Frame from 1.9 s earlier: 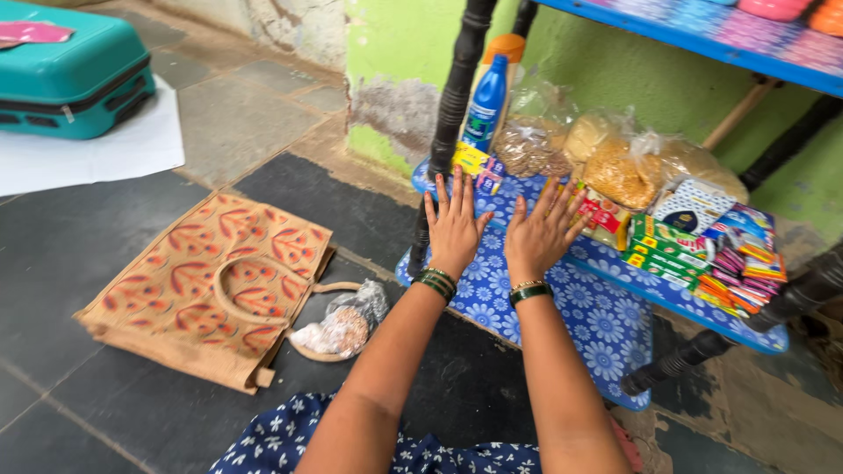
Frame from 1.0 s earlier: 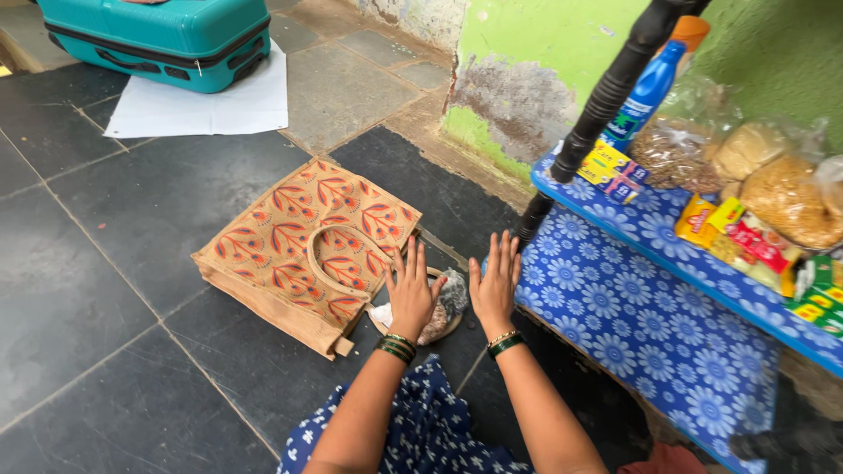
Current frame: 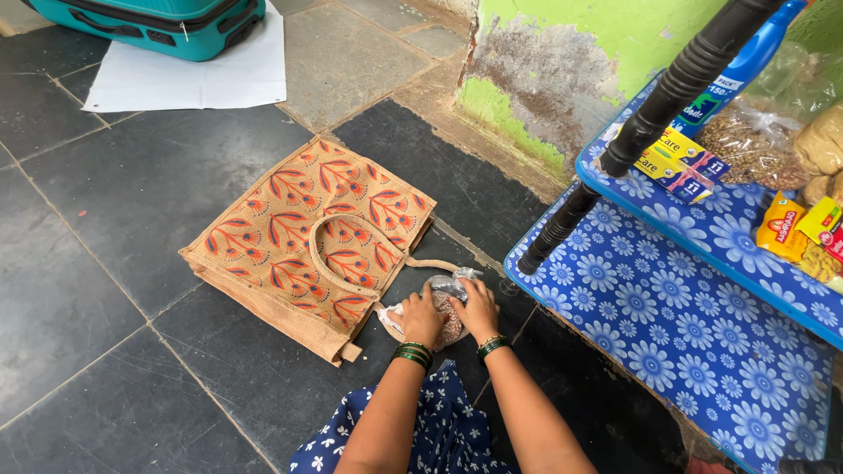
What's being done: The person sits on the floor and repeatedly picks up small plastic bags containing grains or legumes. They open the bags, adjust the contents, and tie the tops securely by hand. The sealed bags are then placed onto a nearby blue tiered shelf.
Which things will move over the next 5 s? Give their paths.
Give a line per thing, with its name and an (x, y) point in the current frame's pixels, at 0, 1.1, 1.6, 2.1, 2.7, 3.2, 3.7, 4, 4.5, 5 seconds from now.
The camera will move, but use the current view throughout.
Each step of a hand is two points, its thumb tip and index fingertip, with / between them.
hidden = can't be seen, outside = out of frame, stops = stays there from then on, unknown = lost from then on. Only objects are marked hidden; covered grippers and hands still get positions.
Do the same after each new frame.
small clear bag of dark seeds: (449, 288) (557, 338) (596, 343) (715, 409) (744, 446) (730, 447) (704, 430) (695, 433) (696, 416) (692, 413)
left hand: (447, 320)/(425, 283) (569, 358)/(572, 332) (653, 386)/(648, 348) outside outside outside outside outside outside outside
right hand: (450, 299)/(459, 277) (596, 357)/(596, 348) (690, 379)/(689, 365) outside outside outside outside outside outside outside

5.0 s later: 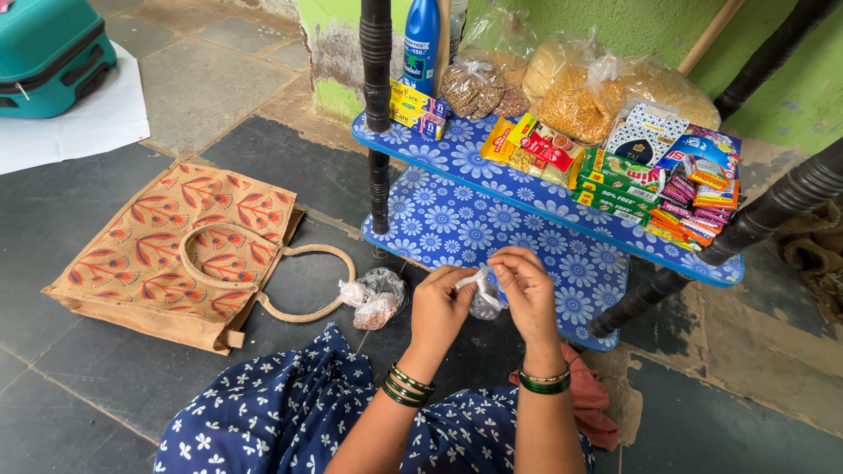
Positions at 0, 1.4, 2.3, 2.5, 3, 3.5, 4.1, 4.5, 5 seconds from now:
small clear bag of dark seeds: (483, 296) (464, 300) (463, 310) (456, 296) (469, 298) (458, 296) (471, 290) (466, 283) (449, 281)
left hand: (474, 283)/(474, 270) (458, 265)/(450, 269) (452, 271)/(452, 264) (451, 268)/(455, 262) (447, 273)/(438, 271) (448, 258)/(439, 260) (450, 295)/(422, 254) (452, 273)/(456, 270) (420, 261)/(427, 254)
right hand: (496, 268)/(490, 263) (480, 277)/(478, 270) (499, 279)/(496, 270) (490, 294)/(485, 286) (508, 264)/(505, 260) (489, 283)/(490, 274) (497, 264)/(492, 264) (519, 259)/(514, 258) (462, 278)/(455, 277)

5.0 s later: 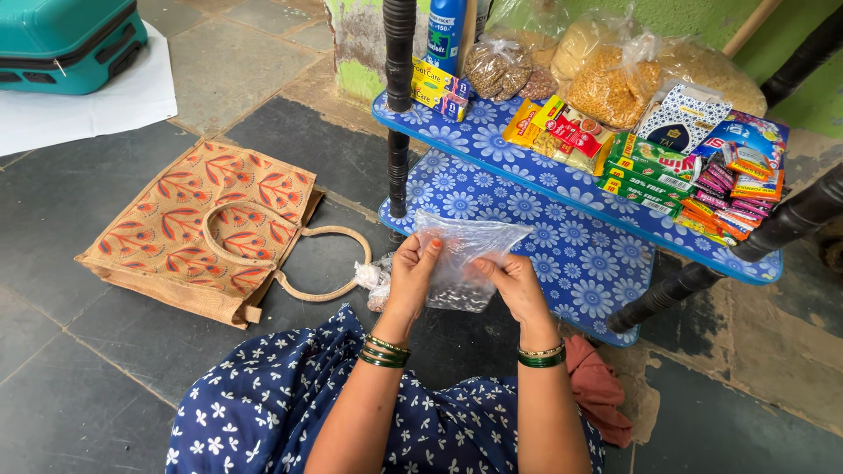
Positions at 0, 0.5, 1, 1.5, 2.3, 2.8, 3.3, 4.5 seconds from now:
small clear bag of dark seeds: (465, 266) (473, 267) (462, 280) (462, 285) (437, 268) (469, 320) (466, 307) (461, 294)
left hand: (436, 244)/(443, 237) (441, 253)/(455, 259) (439, 261)/(435, 246) (430, 281)/(448, 244) (426, 244)/(438, 247) (465, 253)/(471, 280) (466, 275)/(466, 268) (450, 265)/(455, 270)
right hand: (479, 264)/(472, 262) (509, 252)/(501, 251) (498, 259)/(495, 253) (488, 264)/(480, 256) (457, 282)/(454, 282) (474, 261)/(467, 255) (469, 255)/(468, 253) (458, 269)/(461, 244)

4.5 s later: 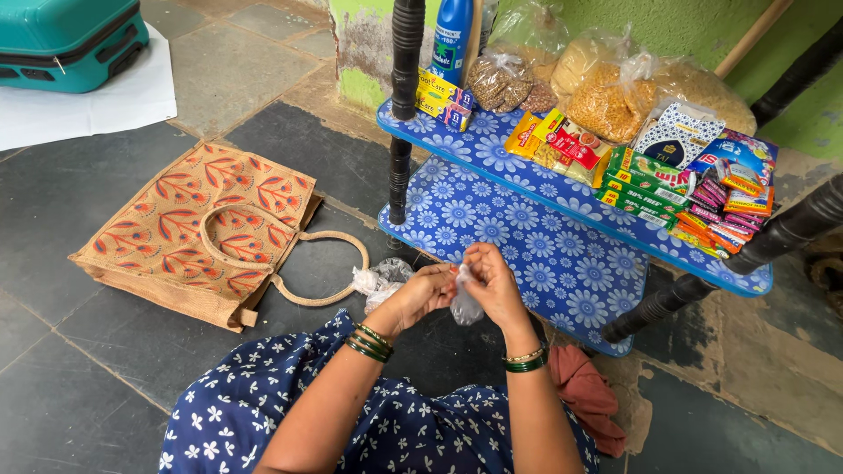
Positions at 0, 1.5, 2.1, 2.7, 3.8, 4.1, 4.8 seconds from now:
small clear bag of dark seeds: (465, 300) (455, 289) (443, 284) (445, 306) (461, 316) (442, 305) (448, 276)
left hand: (454, 272)/(459, 276) (444, 285)/(443, 290) (438, 269)/(445, 268) (452, 282)/(446, 279) (459, 288)/(459, 282) (442, 281)/(439, 282) (448, 271)/(455, 262)
right hand: (463, 275)/(466, 250) (481, 258)/(483, 257) (458, 280)/(454, 274) (457, 272)/(455, 270) (469, 270)/(463, 268) (452, 293)/(449, 259) (456, 269)/(456, 255)

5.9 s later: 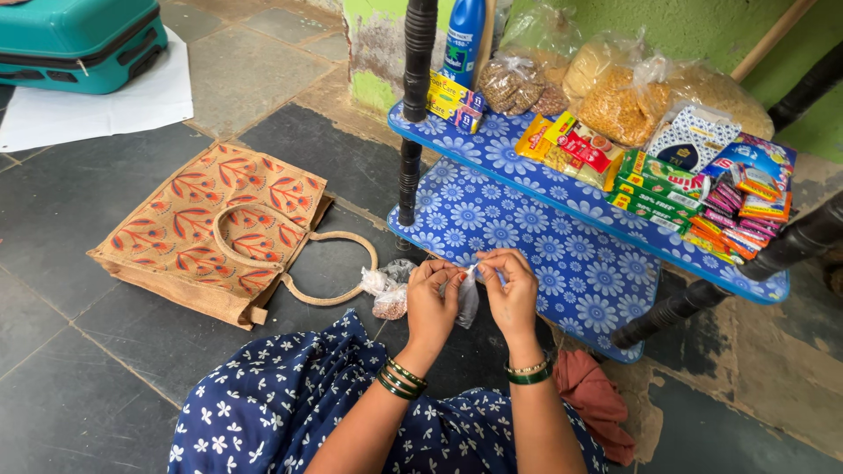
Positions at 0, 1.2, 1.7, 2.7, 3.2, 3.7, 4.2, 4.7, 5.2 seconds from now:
small clear bag of dark seeds: (466, 299) (452, 292) (462, 278) (491, 249) (499, 236) (523, 204) (543, 168) (583, 80) (565, 78)
left hand: (459, 278)/(459, 273) (453, 292)/(449, 273) (457, 291)/(447, 253) (467, 266)/(454, 220) (466, 243)/(464, 207) (488, 200)/(490, 175) (509, 151)/(509, 131) (558, 57)/(551, 47) (545, 96)/(550, 64)
right hand: (483, 266)/(483, 266) (455, 277)/(456, 265) (467, 273)/(468, 255) (502, 259)/(497, 244) (497, 250)/(500, 228) (520, 205)/(524, 190) (546, 163)/(551, 151) (595, 62)/(596, 62) (564, 77)/(574, 63)

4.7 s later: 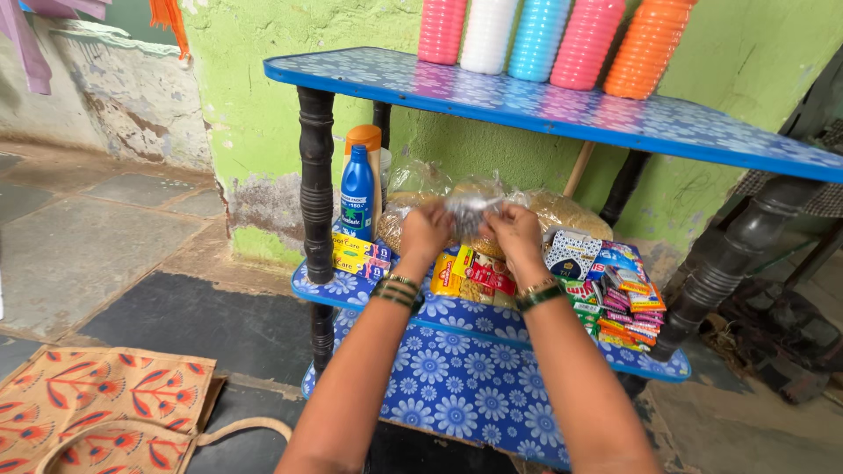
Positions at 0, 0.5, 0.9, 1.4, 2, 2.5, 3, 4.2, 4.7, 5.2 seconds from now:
small clear bag of dark seeds: (469, 213) (453, 213) stops
small clear bag of pinkish-brown grains: outside outside outside outside outside outside (332, 452) outside outside outside
left hand: (453, 212)/(444, 202) (451, 246)/(448, 219) (429, 265)/(426, 237) (322, 365)/(316, 338) (270, 453)/(257, 428) outside/(277, 449) (292, 429)/(290, 410) outside/(465, 470) outside/(452, 473) outside/(447, 452)
right hand: (486, 212)/(485, 210) (462, 225)/(466, 212) (443, 254)/(447, 237) (368, 339)/(371, 318) (298, 433)/(304, 408) outside (353, 430)/(354, 424) (508, 437)/(500, 424) outside/(482, 464) (496, 460)/(494, 448)

